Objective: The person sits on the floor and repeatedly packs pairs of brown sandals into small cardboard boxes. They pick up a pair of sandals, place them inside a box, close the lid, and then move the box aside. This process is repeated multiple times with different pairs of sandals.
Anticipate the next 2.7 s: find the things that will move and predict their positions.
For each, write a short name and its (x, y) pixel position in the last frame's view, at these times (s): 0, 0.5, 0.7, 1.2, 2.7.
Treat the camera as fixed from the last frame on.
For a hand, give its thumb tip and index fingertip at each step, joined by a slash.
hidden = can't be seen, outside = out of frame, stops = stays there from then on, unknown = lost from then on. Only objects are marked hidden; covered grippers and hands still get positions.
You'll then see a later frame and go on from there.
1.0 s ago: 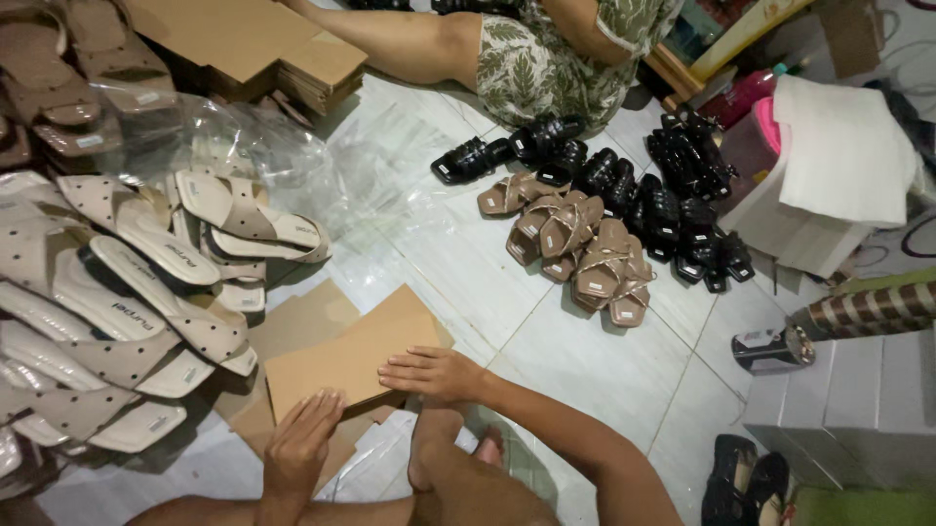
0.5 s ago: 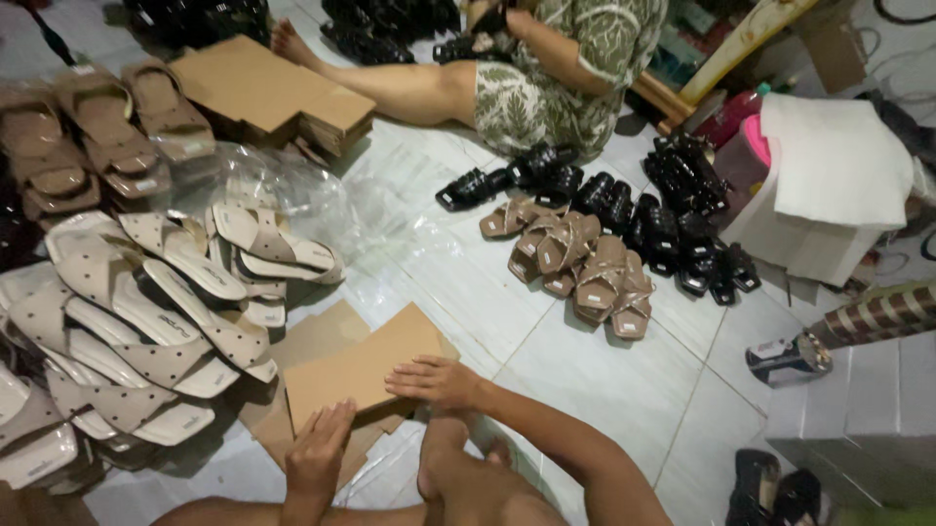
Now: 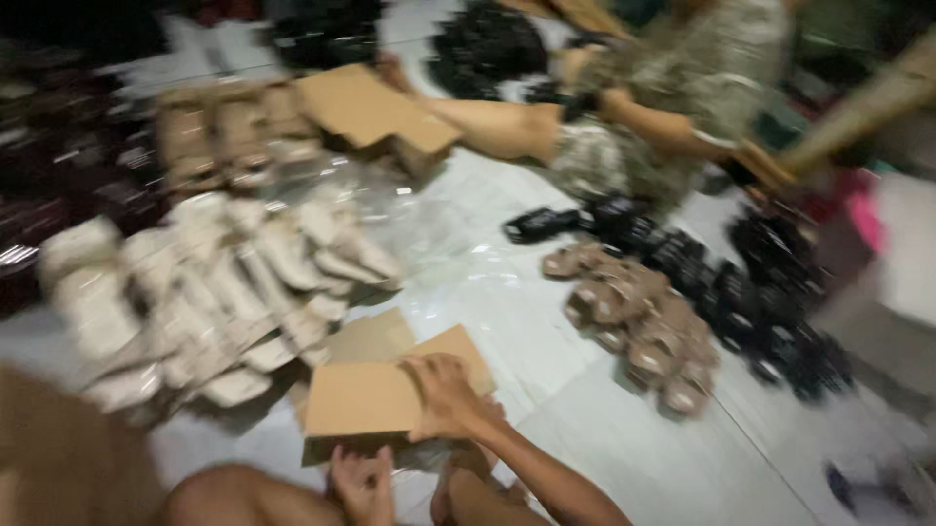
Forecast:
closed brown cardboard shoe box: (366, 405) outside outside outside hidden
foldable brown cardboard box blank: (450, 362) (450, 362) (450, 362) (450, 362) (404, 400)
left hand: (383, 448)/(334, 448) outside outside outside (335, 412)/(309, 387)
right hand: (407, 435)/(405, 353) outside/(359, 444) outside/(327, 489) outside (472, 397)/(488, 388)

